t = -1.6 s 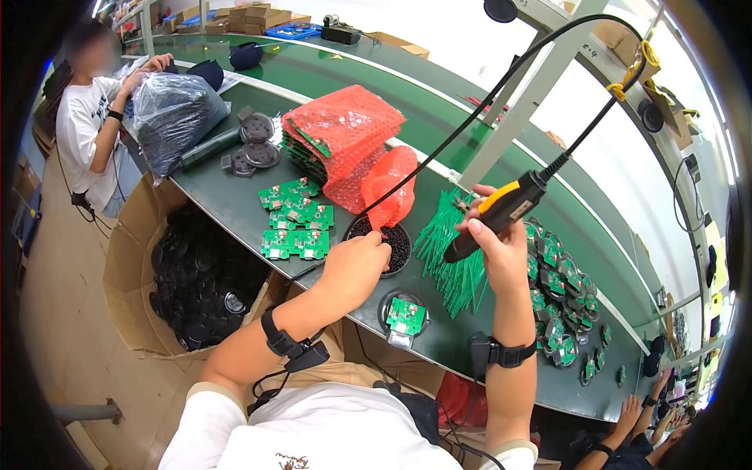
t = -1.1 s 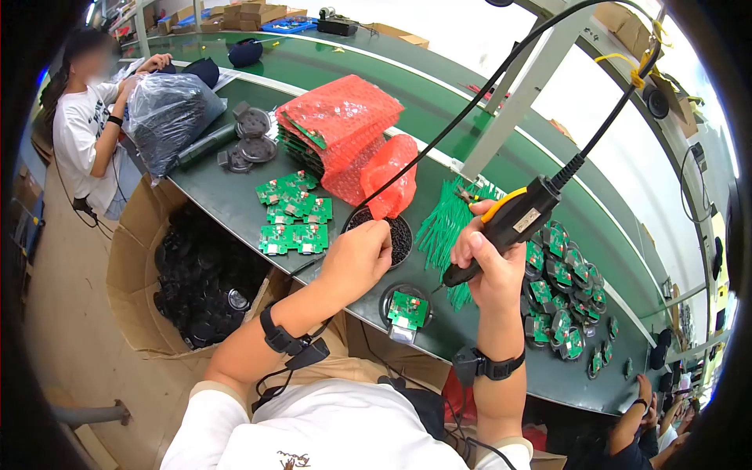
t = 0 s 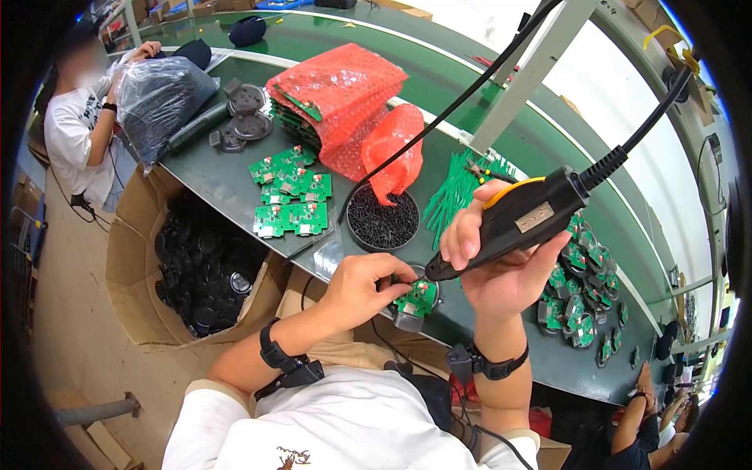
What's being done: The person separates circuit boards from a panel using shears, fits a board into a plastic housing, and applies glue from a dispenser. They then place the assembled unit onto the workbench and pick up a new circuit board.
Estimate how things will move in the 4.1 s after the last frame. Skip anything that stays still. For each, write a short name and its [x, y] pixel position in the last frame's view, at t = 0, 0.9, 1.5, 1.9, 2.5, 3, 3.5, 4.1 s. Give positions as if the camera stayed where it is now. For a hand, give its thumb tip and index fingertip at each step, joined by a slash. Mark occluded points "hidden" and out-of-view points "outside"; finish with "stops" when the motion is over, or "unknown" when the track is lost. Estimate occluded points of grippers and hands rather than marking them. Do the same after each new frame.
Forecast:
black and yellow electric screwdriver: [517, 220] [492, 220] [485, 220] [484, 221] [479, 230] [547, 217] [555, 219] [563, 218]
left hand: [405, 289]/[409, 278] [405, 296]/[414, 268] [405, 297]/[415, 268] [410, 300]/[412, 272] [409, 298]/[411, 271] [408, 324]/[395, 327] [402, 338]/[394, 345] [400, 327]/[387, 313]
right hand: [584, 240]/[476, 188] [445, 227]/[460, 202] [439, 226]/[456, 203] [434, 227]/[451, 206] [420, 237]/[440, 223] [517, 204]/[522, 188] [518, 205]/[523, 189] [524, 208]/[535, 187]

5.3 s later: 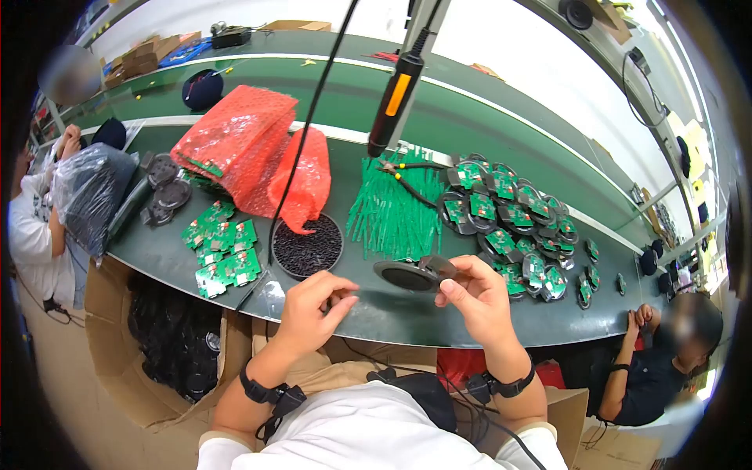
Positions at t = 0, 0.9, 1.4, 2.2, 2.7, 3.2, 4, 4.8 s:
round black housing with fitted circuit board: [411, 275] [510, 257] [588, 251] [633, 299] [640, 291] [640, 291] hidden hidden
left hand: [351, 299]/[352, 288] [356, 303]/[358, 296] [358, 304]/[358, 298] [357, 305]/[356, 303] [358, 307]/[358, 305] [363, 308]/[361, 305] [359, 309]/[356, 303] [341, 307]/[353, 301]
right hand: [439, 287]/[440, 269] [492, 288]/[504, 271] [535, 278]/[545, 266] [601, 309]/[607, 309] [602, 310]/[601, 310] [603, 312]/[602, 314] [602, 310]/[603, 310] [605, 289]/[606, 289]

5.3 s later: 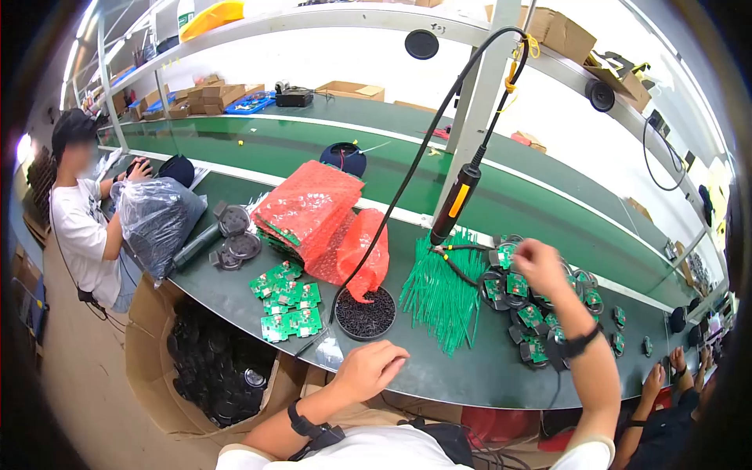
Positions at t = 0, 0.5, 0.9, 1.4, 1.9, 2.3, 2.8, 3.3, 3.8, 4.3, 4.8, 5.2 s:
yellow and black cutting pliers: [451, 253] [479, 212] [500, 180] [435, 179] [418, 178] [416, 175] [427, 173] [444, 179] [462, 187] [479, 194] [491, 292] [457, 349]
dark blue round speaker shell: [342, 161] [342, 161] [342, 161] [378, 172] [384, 174] [389, 176] [398, 178] [400, 176] [407, 183] stops
white zip tie tail: [375, 148] [375, 148] [375, 148] [375, 148] [414, 140] [415, 141] [434, 168] hidden hidden hidden [454, 308] [410, 352]
left hand: [402, 360]/[406, 355] [368, 348]/[376, 342] [362, 153]/[367, 148] [384, 156]/[391, 158] [386, 154]/[405, 152] [388, 157]/[410, 155] [403, 162]/[423, 152] [405, 155]/[413, 147] [357, 240]/[370, 229] [376, 376]/[383, 372] [424, 359]/[421, 346] [399, 372]/[398, 367]
right hand: [515, 259]/[517, 256] [460, 241]/[467, 239] [505, 167]/[498, 173] [435, 188]/[433, 181] [419, 185]/[417, 180] [415, 183]/[413, 178] [418, 177]/[427, 176] [447, 183]/[443, 172] [446, 218]/[449, 212] [471, 202]/[477, 204] [474, 301]/[474, 303] [441, 359]/[440, 353]

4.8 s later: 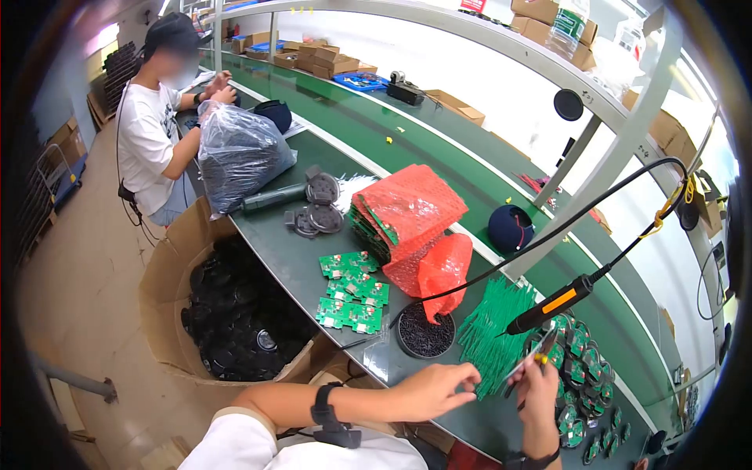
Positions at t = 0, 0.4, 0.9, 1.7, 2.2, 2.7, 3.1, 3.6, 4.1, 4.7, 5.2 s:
yellow and black cutting pliers: [543, 355] [498, 395] [479, 391] [478, 391] [501, 371] [503, 364] [502, 350] [500, 330] stops
white zip tie tail: [525, 361] [477, 387] [342, 176] hidden hidden hidden hidden hidden hidden hidden hidden
round black plastic housing: [324, 219] [324, 219] [324, 219] [324, 219] [325, 218] [325, 208] [433, 397] [439, 384] stops
green circuit board: [365, 318] [365, 318] [365, 318] [365, 318] [365, 318] [365, 318] [365, 318] [365, 318] [365, 318] [420, 364] [436, 370]
green circuit board: [334, 313] [334, 313] [334, 313] [334, 313] [334, 313] [334, 313] [334, 313] [334, 313] [336, 315] [386, 359] [407, 368]
left hand: [473, 395]/[472, 382] [447, 400]/[446, 396] [328, 197]/[320, 197] [334, 245]/[333, 240] [317, 219]/[306, 208] [304, 218]/[300, 202] [421, 388]/[431, 374] [425, 384]/[429, 368] [338, 341]/[343, 310] [371, 351]/[373, 345] [415, 377]/[414, 366]
right hand: [529, 358]/[527, 359] [482, 400]/[483, 394] [461, 399]/[461, 401] [464, 398]/[462, 398] [495, 381]/[510, 368] [495, 375]/[514, 359] [497, 362]/[511, 346] [505, 338]/[516, 326] [457, 381]/[465, 358] [407, 370]/[422, 344] [428, 368]/[440, 366]

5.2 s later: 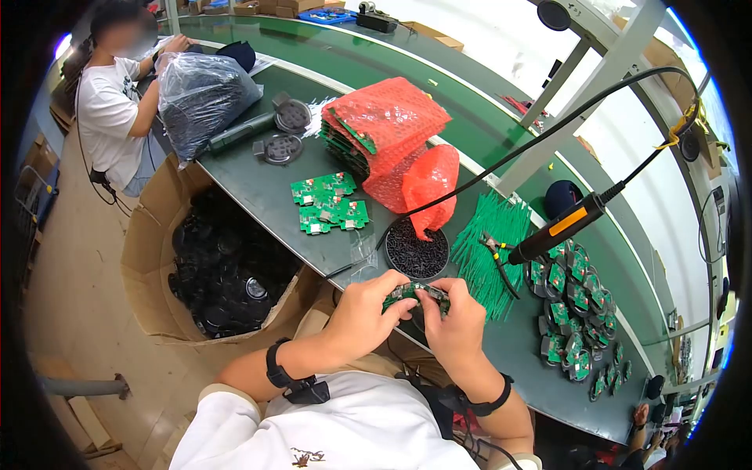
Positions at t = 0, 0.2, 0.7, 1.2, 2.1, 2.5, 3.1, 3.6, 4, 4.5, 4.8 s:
green circuit board: [432, 294] [472, 293] [486, 279] [451, 291] [461, 277] [457, 279] [429, 313] [424, 313] [432, 292] hidden hidden
green circuit board: [401, 294] [367, 250] [329, 189] hidden hidden hidden hidden hidden hidden hidden hidden
left hand: [410, 302]/[408, 289] [371, 254]/[366, 242] [338, 189]/[333, 170] [437, 299]/[440, 287] [425, 338]/[430, 321] [420, 335]/[430, 314] [425, 350]/[422, 302] [414, 344]/[423, 312] [430, 311]/[430, 289] [424, 309]/[438, 287] [427, 310]/[437, 287]
right hand: [423, 291]/[437, 287] [460, 287]/[468, 280] [488, 274]/[492, 259] [473, 289]/[469, 276] [475, 280]/[478, 264] [471, 282]/[473, 266] [441, 310]/[446, 299] [439, 314]/[443, 301] [444, 310]/[447, 287] stops

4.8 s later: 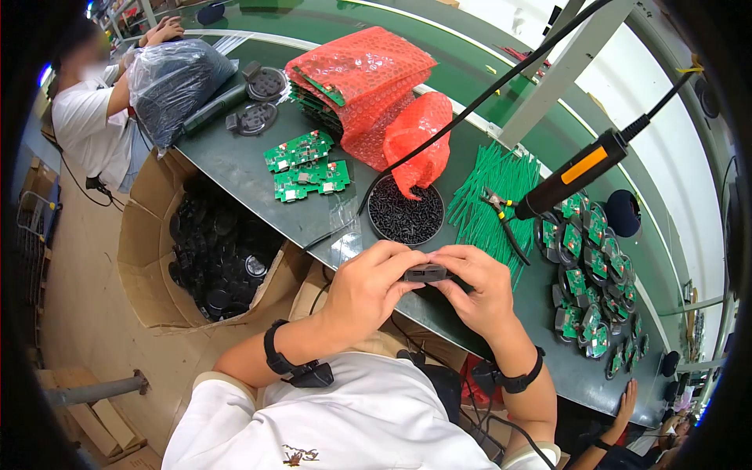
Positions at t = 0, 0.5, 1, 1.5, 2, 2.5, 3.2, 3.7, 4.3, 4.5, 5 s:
round black plastic housing: [425, 274] [424, 274] [424, 275] [423, 274] [421, 275] [420, 278] [417, 284] [431, 274] [433, 274] [429, 283] [443, 288]
green circuit board: hidden hidden hidden hidden hidden hidden [421, 267] [430, 279] [429, 279] [429, 286] [443, 289]
left hand: [414, 283]/[424, 255] [409, 283]/[422, 259] [407, 281]/[424, 257] [405, 280]/[421, 257] [410, 279]/[423, 258] [415, 291]/[419, 263] [417, 300]/[416, 272] [413, 305]/[425, 284] [419, 329]/[419, 294] [418, 334]/[421, 300] [435, 317]/[432, 291]
right hand: [438, 282]/[435, 257] [437, 283]/[435, 258] [437, 282]/[436, 260] [437, 280]/[437, 261] [438, 280]/[436, 260] [437, 279]/[435, 262] [429, 291]/[433, 273] [439, 277]/[437, 241] [431, 288]/[437, 247] [448, 265]/[456, 249] [552, 179]/[581, 160]

